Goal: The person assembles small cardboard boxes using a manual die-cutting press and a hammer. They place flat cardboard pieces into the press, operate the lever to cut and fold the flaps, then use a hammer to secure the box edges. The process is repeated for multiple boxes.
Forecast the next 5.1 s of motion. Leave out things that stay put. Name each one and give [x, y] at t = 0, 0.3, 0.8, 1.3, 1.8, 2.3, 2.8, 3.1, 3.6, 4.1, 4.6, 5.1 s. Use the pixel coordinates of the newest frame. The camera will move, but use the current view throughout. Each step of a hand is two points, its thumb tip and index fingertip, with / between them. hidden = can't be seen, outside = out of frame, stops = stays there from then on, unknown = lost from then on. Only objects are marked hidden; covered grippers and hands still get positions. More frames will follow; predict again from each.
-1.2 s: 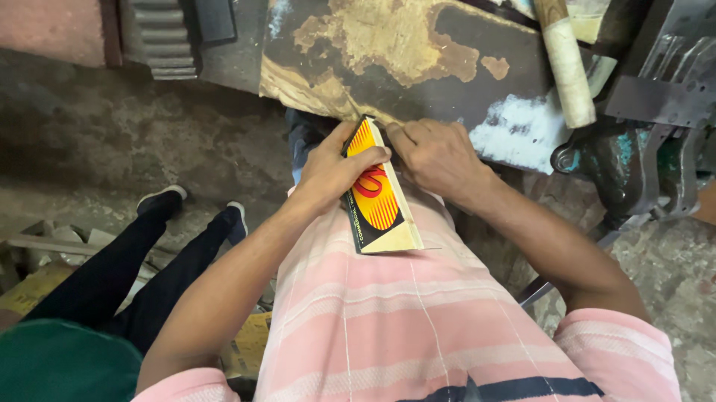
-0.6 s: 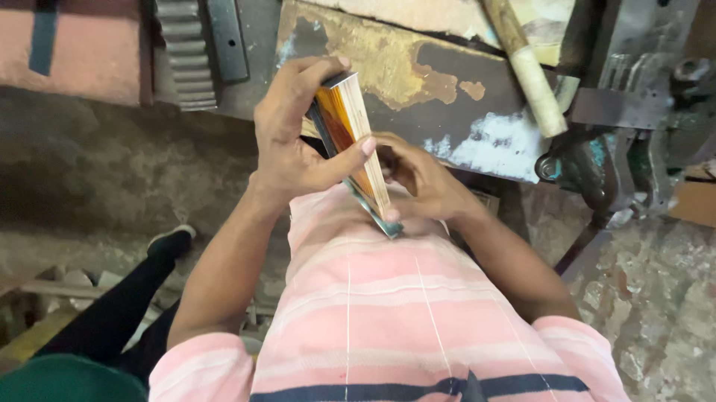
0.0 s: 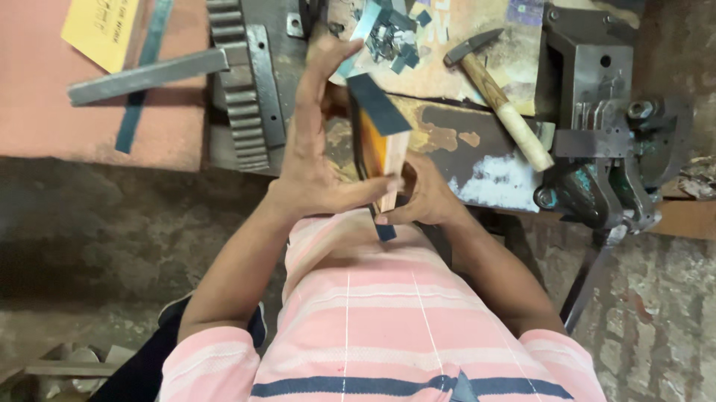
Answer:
yellow printed wooden die block with steel strip: [378, 145] [353, 147] [336, 176] [337, 158] [322, 142] [317, 130] [313, 128] [312, 126] [314, 127] [345, 139] [420, 161] [426, 127]
small dark metal marking blade: [385, 159] [374, 147] [374, 127] [419, 176] [414, 178] [407, 169] [385, 164] [402, 173] [393, 156] [449, 133] [472, 159] [472, 159]
left hand: [389, 188]/[321, 56] [376, 214]/[360, 102] [379, 198]/[346, 130] [378, 167]/[319, 138] [364, 143]/[297, 142] [361, 130]/[295, 138] [359, 125]/[297, 137] [358, 124]/[295, 135] [360, 123]/[297, 136] [391, 157]/[336, 138] [439, 215]/[392, 134] [348, 249]/[319, 236]
right hand: [379, 220]/[373, 162] [373, 212]/[369, 144] [376, 195]/[381, 130] [403, 179]/[401, 168] [406, 170]/[404, 165] [392, 150]/[390, 138] [373, 145]/[372, 142] [388, 153]/[382, 147] [387, 138]/[384, 135] [439, 119]/[445, 96] [425, 193]/[403, 151] [420, 140]/[409, 95]

